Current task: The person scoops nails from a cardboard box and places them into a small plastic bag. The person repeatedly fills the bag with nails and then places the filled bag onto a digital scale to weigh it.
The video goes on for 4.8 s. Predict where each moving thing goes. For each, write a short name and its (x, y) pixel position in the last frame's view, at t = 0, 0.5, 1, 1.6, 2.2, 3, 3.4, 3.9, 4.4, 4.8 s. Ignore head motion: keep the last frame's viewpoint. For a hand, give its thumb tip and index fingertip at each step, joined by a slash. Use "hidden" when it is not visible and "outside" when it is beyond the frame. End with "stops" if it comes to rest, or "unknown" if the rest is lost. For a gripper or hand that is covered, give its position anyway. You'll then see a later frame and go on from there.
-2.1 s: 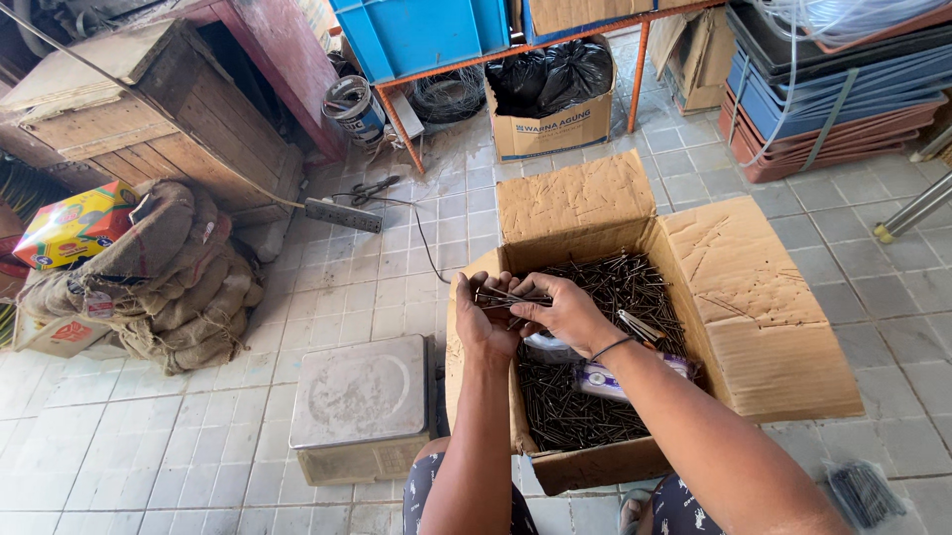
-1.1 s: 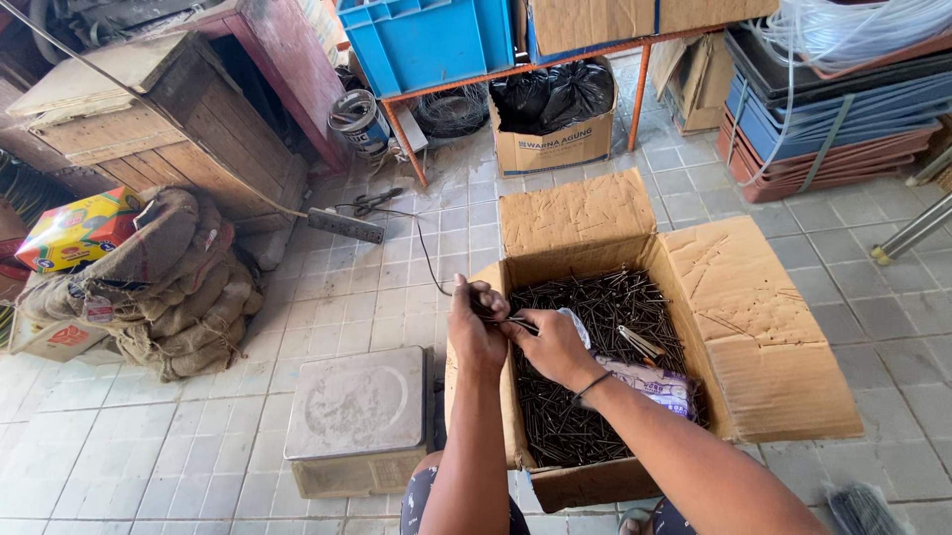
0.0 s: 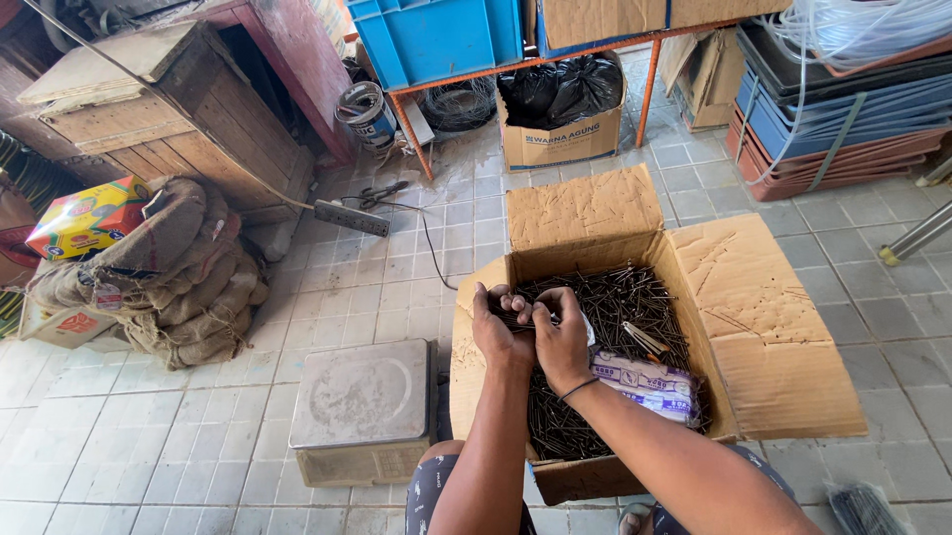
small translucent plastic bag: (586, 330) (586, 330) (586, 330) (586, 330) (586, 330) (586, 330) (549, 348) (544, 348) (553, 351) (556, 342)
bunch of dark metal nails: (515, 309) (539, 306) (554, 306) (558, 295) (541, 303) (542, 295) (555, 316) hidden hidden hidden
left hand: (478, 283)/(505, 286) (511, 284)/(513, 262) (536, 284)/(549, 289) (547, 295)/(566, 320) (535, 288)/(550, 304) (524, 296)/(525, 282) (537, 325)/(512, 333) (537, 341)/(531, 342) (548, 339)/(541, 334) (553, 322)/(522, 326)
right hand: (541, 303)/(541, 298) (547, 291)/(542, 299) (543, 278)/(556, 282) (559, 273)/(558, 275) (533, 293)/(535, 289) (529, 290)/(530, 287) (546, 315)/(551, 313) (554, 339)/(561, 339) (564, 341)/(566, 341) (549, 338)/(586, 309)

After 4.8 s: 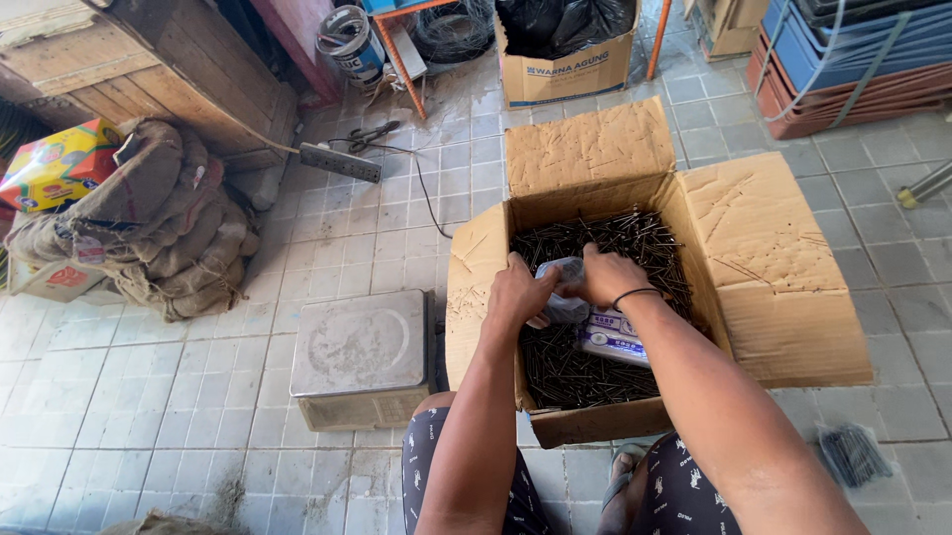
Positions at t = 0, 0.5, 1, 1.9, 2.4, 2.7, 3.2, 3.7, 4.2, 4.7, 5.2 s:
small translucent plastic bag: (562, 291) (569, 271) (575, 276) (569, 281) stops
bunch of dark metal nails: hidden hidden hidden (638, 225) (641, 228) (643, 237) (625, 246) (584, 264) (577, 240) (568, 244) (547, 258)
left hand: (558, 269)/(525, 273) (542, 272)/(541, 269) (553, 280)/(538, 268) (555, 251)/(549, 246) (549, 240)/(547, 237) (542, 233)/(547, 229) (576, 215)/(585, 201) (569, 221)/(606, 258) (586, 229)/(599, 241) (573, 230)/(582, 234) (555, 227)/(564, 241)
right hand: (552, 286)/(592, 255) (585, 264)/(591, 247) (602, 224)/(611, 217) (624, 253)/(623, 236) (638, 245)/(632, 237) (647, 236)/(639, 227) (613, 251)/(604, 237) (582, 246)/(577, 229) (591, 219)/(577, 196) (554, 218)/(567, 210) (555, 222)/(536, 222)

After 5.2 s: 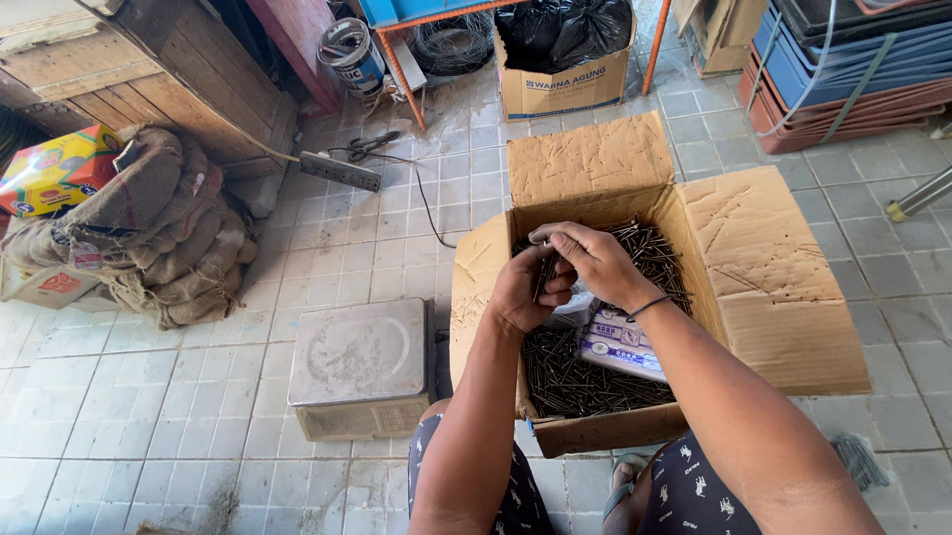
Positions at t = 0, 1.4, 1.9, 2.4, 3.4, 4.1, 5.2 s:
small translucent plastic bag: (573, 306) (573, 306) (573, 306) (573, 306) (573, 306) (552, 304) (552, 302)
bunch of dark metal nails: (543, 270) (535, 270) (562, 254) (549, 264) (551, 239) hidden hidden
left hand: (551, 240)/(560, 254) (497, 225)/(553, 267) (548, 239)/(555, 268) (545, 247)/(552, 267) (529, 234)/(535, 231) (540, 284)/(534, 282) (543, 299)/(536, 296)
right hand: (551, 235)/(532, 235) (526, 257)/(543, 258) (556, 231)/(566, 239) (551, 238)/(556, 244) (539, 237)/(546, 248) (559, 293)/(565, 295) (561, 299)/(575, 295)

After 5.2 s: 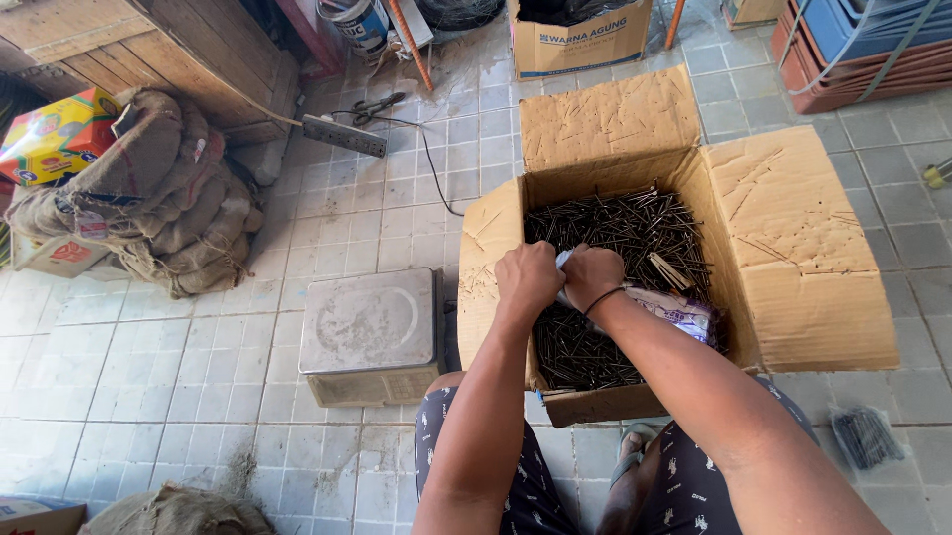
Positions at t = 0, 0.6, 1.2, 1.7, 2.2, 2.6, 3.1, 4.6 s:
small translucent plastic bag: (565, 276) (564, 272) (580, 268) (575, 252) (579, 268) (578, 268) (564, 277) (572, 282)
bunch of dark metal nails: hidden hidden hidden hidden hidden hidden (598, 253) (565, 221)
left hand: (555, 272)/(548, 268) (550, 261)/(543, 256) (548, 261)/(546, 259) (561, 250)/(553, 244) (552, 263)/(542, 256) (558, 256)/(557, 254) (535, 263)/(530, 264) (555, 208)/(564, 230)
right hand: (573, 271)/(588, 267) (584, 259)/(581, 266) (588, 262)/(599, 259) (587, 242)/(603, 239) (614, 261)/(613, 231) (604, 262)/(590, 244) (609, 255)/(594, 251) (554, 219)/(559, 209)

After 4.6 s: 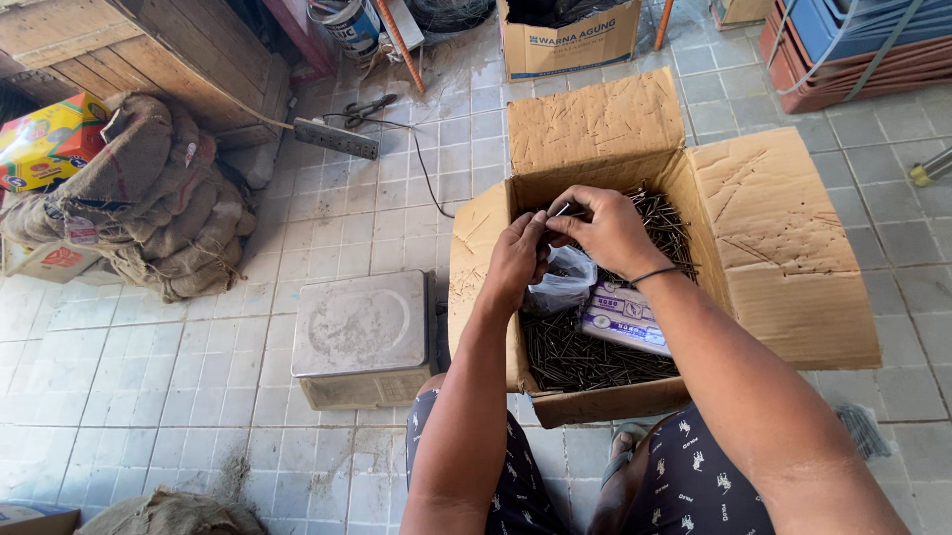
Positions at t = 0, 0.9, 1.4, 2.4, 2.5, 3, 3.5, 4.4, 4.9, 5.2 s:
small translucent plastic bag: (562, 281) (562, 281) (562, 281) (552, 279) (552, 279) (542, 276) (553, 275) (558, 276) stops
bunch of dark metal nails: (552, 223) (550, 219) (539, 228) (554, 261) (562, 266) hidden hidden hidden hidden hidden
bunch of dark metal nails: hidden hidden hidden hidden hidden hidden hidden hidden (601, 250) (624, 230)
left hand: (543, 210)/(551, 232) (534, 203)/(548, 227) (532, 214)/(527, 235) (539, 272)/(525, 270) (537, 265)/(528, 262) (532, 258)/(527, 254) (529, 259)/(524, 255) (540, 262)/(526, 256) stops
right hand: (541, 221)/(546, 211) (538, 209)/(539, 203) (552, 240)/(549, 232) (541, 270)/(540, 263) (551, 279)/(548, 273) (561, 270)/(564, 267) (560, 250)/(554, 244) (597, 258)/(583, 245) (602, 258)/(591, 239) (617, 242)/(617, 233)

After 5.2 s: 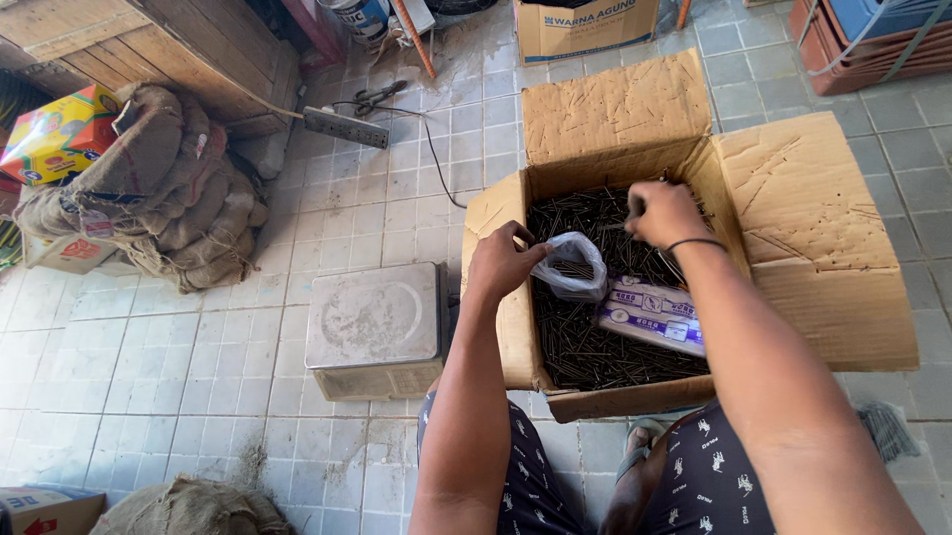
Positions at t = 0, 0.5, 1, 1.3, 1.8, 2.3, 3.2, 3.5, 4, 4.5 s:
small translucent plastic bag: (570, 267) (577, 269) (577, 269) (577, 269) (577, 269) (567, 269) (576, 265) (572, 252) (429, 214) (314, 323)
bunch of dark metal nails: (635, 217) (591, 211) (557, 199) (556, 202) (557, 224) (568, 236) hidden hidden hidden hidden
left hand: (549, 249)/(533, 244) (590, 216)/(607, 218) (549, 206)/(566, 203) (548, 206)/(565, 218) (550, 221)/(562, 219) (546, 239)/(523, 244) (563, 262)/(545, 254) (539, 239)/(536, 233) (389, 197)/(386, 193) (290, 319)/(288, 313)
right hand: (628, 229)/(629, 219) (587, 217)/(607, 202) (567, 199)/(585, 162) (558, 198)/(555, 188) (553, 212)/(555, 198) (561, 243)/(562, 237) (572, 248)/(614, 218) (584, 241)/(594, 228) (468, 171)/(472, 159) (346, 292)/(346, 286)

